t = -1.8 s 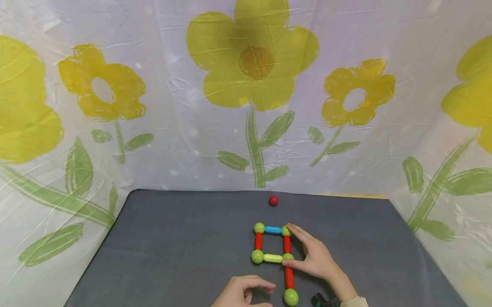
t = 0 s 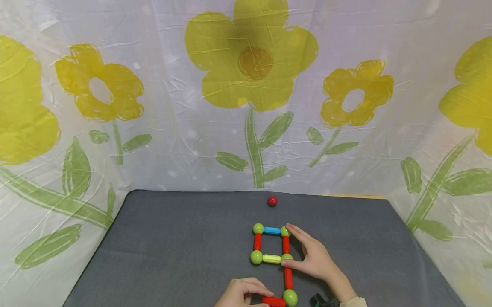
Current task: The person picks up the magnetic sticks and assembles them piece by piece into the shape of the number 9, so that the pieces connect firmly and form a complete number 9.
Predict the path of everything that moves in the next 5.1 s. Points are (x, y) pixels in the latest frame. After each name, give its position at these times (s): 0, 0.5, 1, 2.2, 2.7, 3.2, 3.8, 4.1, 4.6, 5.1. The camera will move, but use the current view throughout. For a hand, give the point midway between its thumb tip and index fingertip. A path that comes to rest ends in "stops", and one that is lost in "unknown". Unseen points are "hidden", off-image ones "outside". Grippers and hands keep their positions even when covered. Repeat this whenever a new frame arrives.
red magnetic ball: (272, 201) (272, 201) (272, 201) (272, 201) (272, 201) (272, 201) (272, 200) (272, 200) (273, 202) (267, 215)
left hand: (263, 295) (265, 295) (267, 297) (267, 296) (263, 277) (256, 213) (268, 198) (269, 197) (269, 202) (264, 214)

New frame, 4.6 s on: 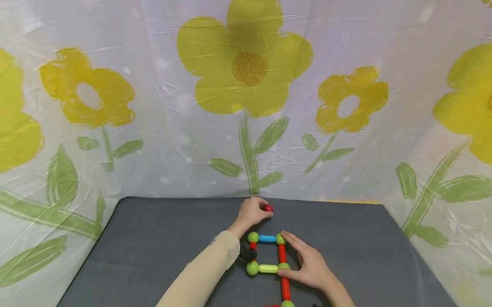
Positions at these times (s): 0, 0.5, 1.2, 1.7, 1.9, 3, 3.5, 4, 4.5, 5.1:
red magnetic ball: (268, 209) (262, 222) (246, 292) (247, 300) (247, 301) (247, 301) stops
left hand: (265, 208) (260, 222) (245, 290) (246, 296) stops
right hand: (272, 247) (272, 248) (273, 248) (273, 248) (274, 247) outside (264, 304) (264, 303) (270, 288) (273, 243)

